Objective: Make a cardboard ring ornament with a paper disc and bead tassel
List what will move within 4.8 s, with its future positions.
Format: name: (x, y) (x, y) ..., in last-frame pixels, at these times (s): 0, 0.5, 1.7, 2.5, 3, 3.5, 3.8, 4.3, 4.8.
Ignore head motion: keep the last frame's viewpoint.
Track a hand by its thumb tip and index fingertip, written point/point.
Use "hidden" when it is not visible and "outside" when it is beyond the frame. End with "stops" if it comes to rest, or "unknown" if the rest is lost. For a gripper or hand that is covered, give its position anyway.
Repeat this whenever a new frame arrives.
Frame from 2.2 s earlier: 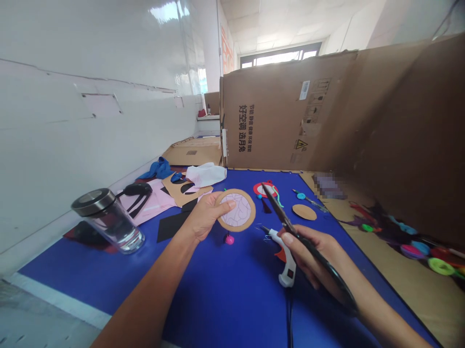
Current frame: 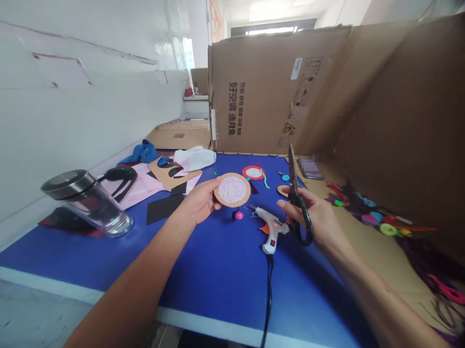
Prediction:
cardboard ring ornament with paper disc and pink bead tassel: (232, 189) (242, 198) (260, 205) (256, 223) (271, 200) (269, 196) (259, 201) (239, 186) (233, 182)
large black-handled scissors: (297, 198) (295, 197) (297, 198) (288, 203) (310, 194) (313, 192) (298, 197) (287, 203) (280, 209)
left hand: (222, 178)/(228, 182) (235, 185)/(242, 187) (258, 204)/(249, 205) (264, 210)/(248, 213) (257, 197)/(240, 210) (277, 208)/(269, 210) (270, 201)/(263, 202) (248, 183)/(242, 190) (243, 179)/(236, 186)
right hand: (273, 203)/(280, 193) (271, 204)/(279, 193) (273, 207)/(278, 191) (268, 214)/(270, 197) (285, 197)/(293, 183) (289, 191)/(295, 183) (274, 199)/(280, 187) (282, 195)/(269, 202) (270, 205)/(261, 213)

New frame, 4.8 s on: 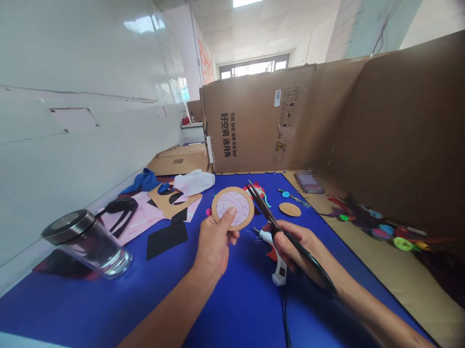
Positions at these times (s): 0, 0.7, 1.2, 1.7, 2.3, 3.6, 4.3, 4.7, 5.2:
right hand: (272, 232)/(265, 239) (270, 235)/(272, 248) (269, 235)/(262, 240) (268, 236)/(262, 241) (266, 236)/(261, 241) (263, 243)/(268, 249) (272, 233)/(272, 244) (266, 241)/(268, 247) (268, 240)/(268, 247)

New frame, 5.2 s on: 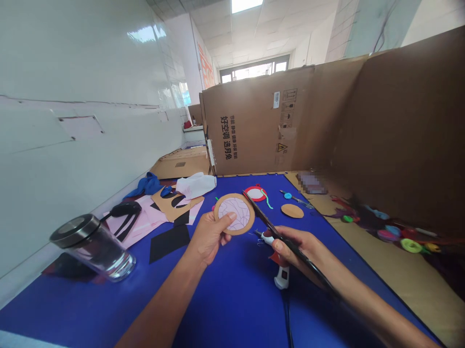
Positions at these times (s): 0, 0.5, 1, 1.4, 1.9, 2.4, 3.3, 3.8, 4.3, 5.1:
cardboard ring ornament with paper disc and pink bead tassel: (235, 215) (234, 215) (234, 214) (234, 215) (234, 215) (234, 215) (244, 225) (257, 240) (261, 241) (269, 237)
large black-handled scissors: (284, 241) (284, 241) (284, 240) (284, 241) (285, 241) (289, 241) (308, 239) (313, 250) (321, 245) (321, 245)
left hand: (241, 213)/(237, 218) (241, 214)/(237, 218) (240, 213)/(236, 218) (240, 213)/(236, 218) (240, 213)/(236, 218) (240, 214)/(236, 219) (245, 231)/(234, 242) (252, 244)/(236, 251) (258, 243)/(252, 257) (252, 235)/(265, 228)
right hand: (268, 242)/(269, 250) (267, 240)/(271, 251) (267, 240)/(268, 247) (268, 243)/(269, 250) (266, 244)/(268, 250) (267, 240)/(274, 249) (314, 248)/(311, 245) (304, 230)/(308, 225) (278, 242)/(276, 245) (284, 240)/(279, 242)

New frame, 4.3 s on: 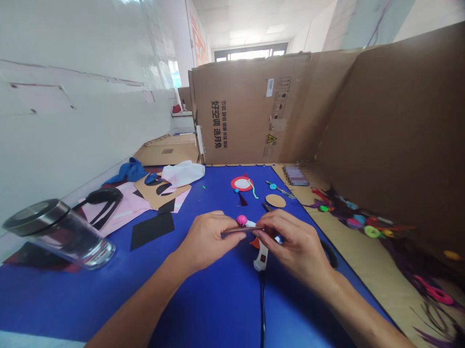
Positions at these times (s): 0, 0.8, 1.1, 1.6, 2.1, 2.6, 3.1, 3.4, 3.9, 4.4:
cardboard ring ornament with paper disc and pink bead tassel: (243, 229) (250, 225) (250, 225) (247, 228) (245, 227) (237, 227) (237, 228) (238, 223) (238, 219) (205, 216)
left hand: (240, 231)/(233, 243) (234, 223)/(247, 216) (238, 224)/(246, 224) (239, 225)/(247, 225) (240, 225)/(246, 226) (240, 226)/(243, 227) (246, 228)/(245, 219) (246, 223)/(245, 211) (244, 213)/(242, 208) (208, 197)/(211, 200)
right hand: (258, 230)/(256, 233) (264, 228)/(259, 229) (263, 229)/(257, 231) (259, 231)/(254, 234) (256, 232)/(253, 235) (250, 232)/(255, 241) (244, 233)/(254, 239) (244, 231)/(254, 233) (243, 231)/(251, 230) (252, 223)/(248, 237)

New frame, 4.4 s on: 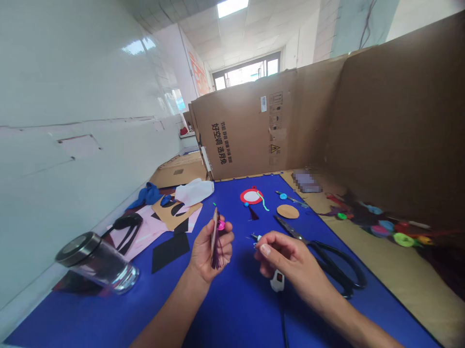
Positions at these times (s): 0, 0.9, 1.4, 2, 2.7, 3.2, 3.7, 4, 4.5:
cardboard ring ornament with paper disc and pink bead tassel: (216, 237) (248, 246) (251, 249) (247, 244) (252, 248) (251, 246) (246, 242) (245, 241) (214, 250)
left hand: (216, 219)/(221, 221) (254, 237)/(250, 233) (258, 241)/(256, 234) (258, 238)/(254, 229) (262, 243)/(258, 231) (261, 240)/(255, 229) (257, 237)/(249, 227) (255, 236)/(248, 226) (210, 238)/(217, 233)
right hand: (259, 243)/(260, 255) (265, 231)/(262, 233) (261, 233)/(264, 243) (269, 226)/(268, 235) (264, 231)/(268, 241) (269, 225)/(272, 236) (265, 223)/(261, 232) (266, 225)/(260, 236) (274, 229)/(267, 230)

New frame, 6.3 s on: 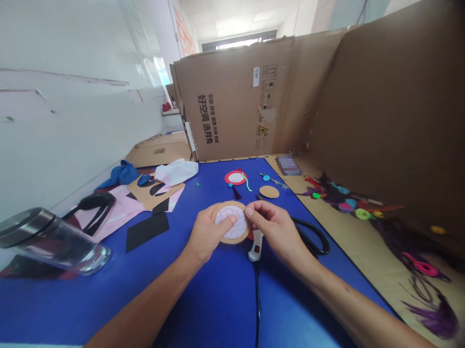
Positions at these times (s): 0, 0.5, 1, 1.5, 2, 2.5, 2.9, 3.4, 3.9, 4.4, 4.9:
cardboard ring ornament with paper disc and pink bead tassel: (231, 222) (233, 223) (211, 206) (200, 202) (195, 200) (194, 199) (200, 201) (203, 204) (209, 208) stops
large black-handled scissors: (296, 227) (296, 227) (285, 226) (286, 226) (301, 219) (271, 194) (256, 207) (250, 221) stops
left hand: (241, 218)/(237, 207) (243, 220)/(238, 208) (219, 200)/(211, 194) (206, 195)/(200, 188) (201, 193)/(195, 186) (200, 192)/(194, 186) (207, 195)/(199, 188) (211, 197)/(205, 189) (216, 201)/(212, 192) stops
right hand: (242, 207)/(246, 217) (243, 207)/(247, 217) (284, 223)/(280, 216) (296, 234)/(287, 217) (310, 233)/(308, 214) (264, 205)/(257, 190) (243, 211)/(246, 203) (239, 224)/(239, 213) (239, 226)/(239, 208) (237, 226)/(238, 210) (237, 227)/(237, 211)

